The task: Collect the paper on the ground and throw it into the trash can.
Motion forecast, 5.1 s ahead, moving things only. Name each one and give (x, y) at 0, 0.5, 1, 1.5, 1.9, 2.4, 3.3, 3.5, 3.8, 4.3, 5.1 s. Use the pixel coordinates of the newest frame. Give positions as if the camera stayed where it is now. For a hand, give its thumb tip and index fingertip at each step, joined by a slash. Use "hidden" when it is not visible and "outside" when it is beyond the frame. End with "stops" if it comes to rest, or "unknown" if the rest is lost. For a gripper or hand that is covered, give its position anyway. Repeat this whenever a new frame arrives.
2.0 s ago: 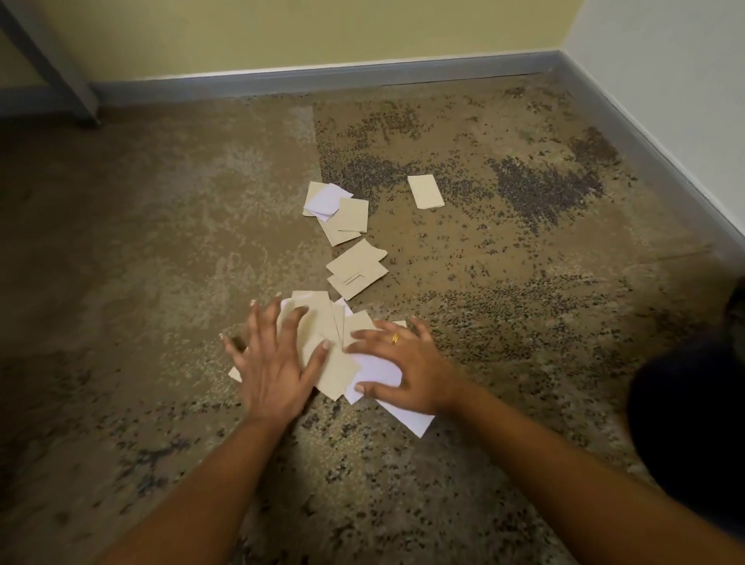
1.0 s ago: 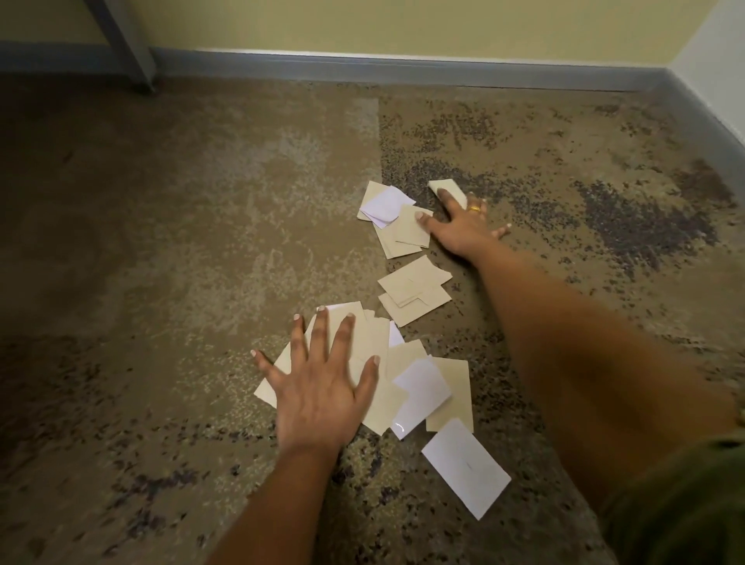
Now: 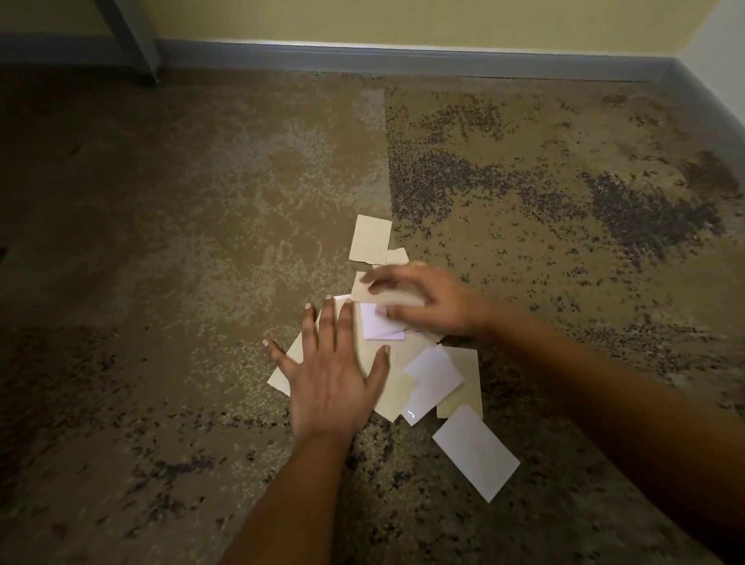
bunch of beige and white paper scraps: (347, 352) (344, 353) (353, 391) (351, 516) (351, 532) (331, 553) hidden hidden hidden hidden hidden
bunch of beige and white paper scraps: (466, 419) (466, 419) (451, 448) (477, 551) (482, 547) outside hidden hidden outside stops
left hand: (380, 344)/(345, 305) (382, 346)/(346, 301) (390, 396)/(356, 337) (382, 532)/(335, 450) outside/(345, 471) outside/(322, 502) unknown
right hand: (376, 305)/(360, 283) (349, 281)/(348, 248) (405, 450)/(404, 366) outside/(442, 482) outside/(460, 494) outside/(475, 558) unknown

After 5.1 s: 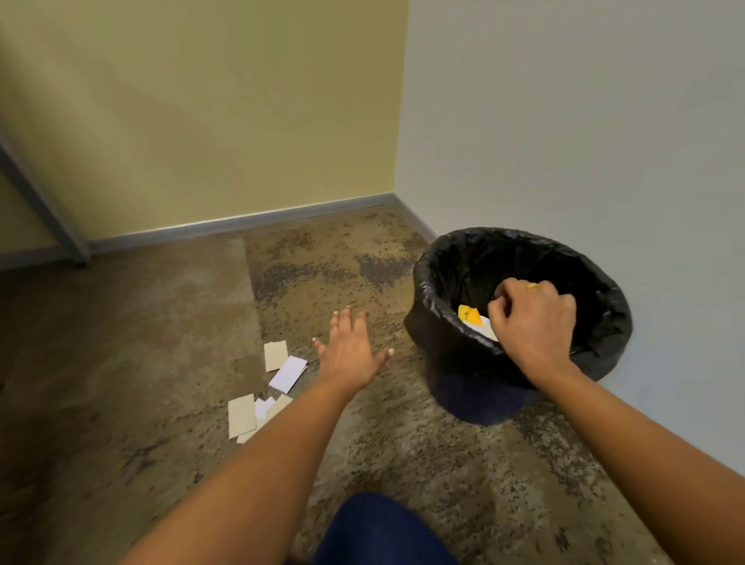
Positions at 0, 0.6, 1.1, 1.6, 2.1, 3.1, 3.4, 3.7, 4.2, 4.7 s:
small bunch of paper scraps: (256, 415) (268, 417) (270, 422) (260, 427) (259, 436) (259, 445) (249, 427) (268, 363) (422, 262) (481, 330)
small bunch of paper scraps: (283, 367) (283, 367) (269, 360) (281, 390) (278, 403) (289, 415) (298, 401) (323, 346) (515, 266) (514, 345)
left hand: (393, 345)/(363, 305) (281, 447)/(241, 402) (283, 448)/(248, 391) (265, 444)/(248, 393) (265, 441)/(250, 410) (257, 435)/(251, 419) (248, 417)/(231, 408) (268, 355)/(250, 351) (422, 252)/(399, 253) (483, 302)/(468, 268)
right hand: (504, 298)/(506, 304) (313, 393)/(309, 377) (255, 378)/(249, 354) (272, 444)/(268, 393) (273, 446)/(267, 399) (280, 419)/(272, 411) (287, 389)/(285, 385) (317, 334)/(313, 336) (517, 258)/(515, 255) (537, 313)/(534, 290)

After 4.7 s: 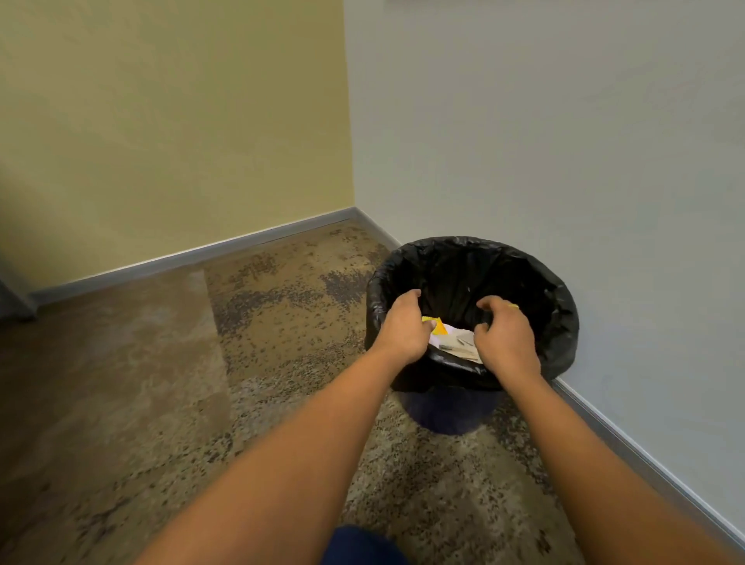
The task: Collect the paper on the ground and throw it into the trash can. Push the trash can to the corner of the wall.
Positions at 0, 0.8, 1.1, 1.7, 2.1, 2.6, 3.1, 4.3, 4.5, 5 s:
left hand: (432, 317)/(416, 284) (417, 296)/(394, 270) (434, 293)/(404, 256) (425, 299)/(400, 278) (426, 304)/(399, 268) (431, 297)/(401, 271) (435, 294)/(399, 278) (325, 269)/(334, 240) (282, 228)/(294, 205) (270, 183)/(275, 169)
right hand: (487, 321)/(482, 298) (508, 297)/(529, 266) (532, 316)/(563, 279) (547, 318)/(557, 280) (550, 316)/(557, 279) (551, 316)/(553, 278) (549, 318)/(549, 281) (481, 283)/(482, 253) (422, 234)/(423, 212) (373, 178)/(373, 158)

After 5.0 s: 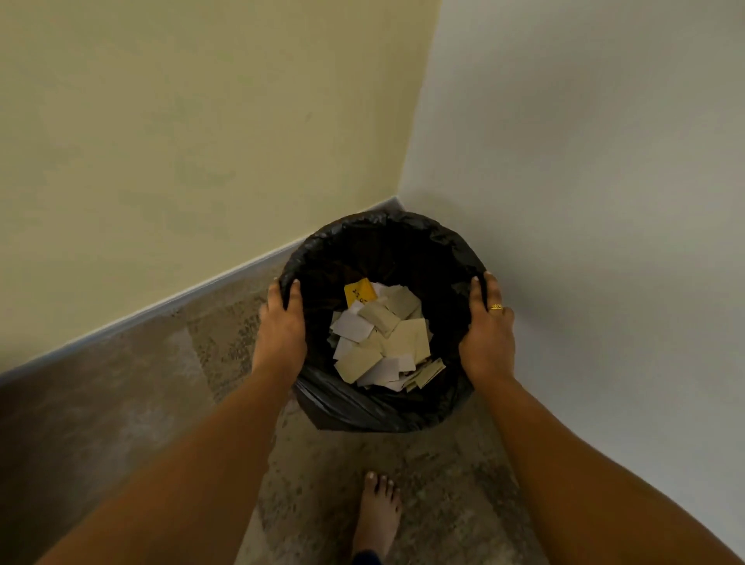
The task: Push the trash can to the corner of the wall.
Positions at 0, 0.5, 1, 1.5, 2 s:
left hand: (290, 327)/(291, 278) (304, 260)/(305, 212) (363, 285)/(355, 246) (331, 317)/(346, 289) (313, 315)/(332, 271)
right hand: (475, 330)/(478, 277) (462, 268)/(468, 223) (387, 284)/(401, 261) (363, 335)/(368, 294) (338, 321)/(355, 286)

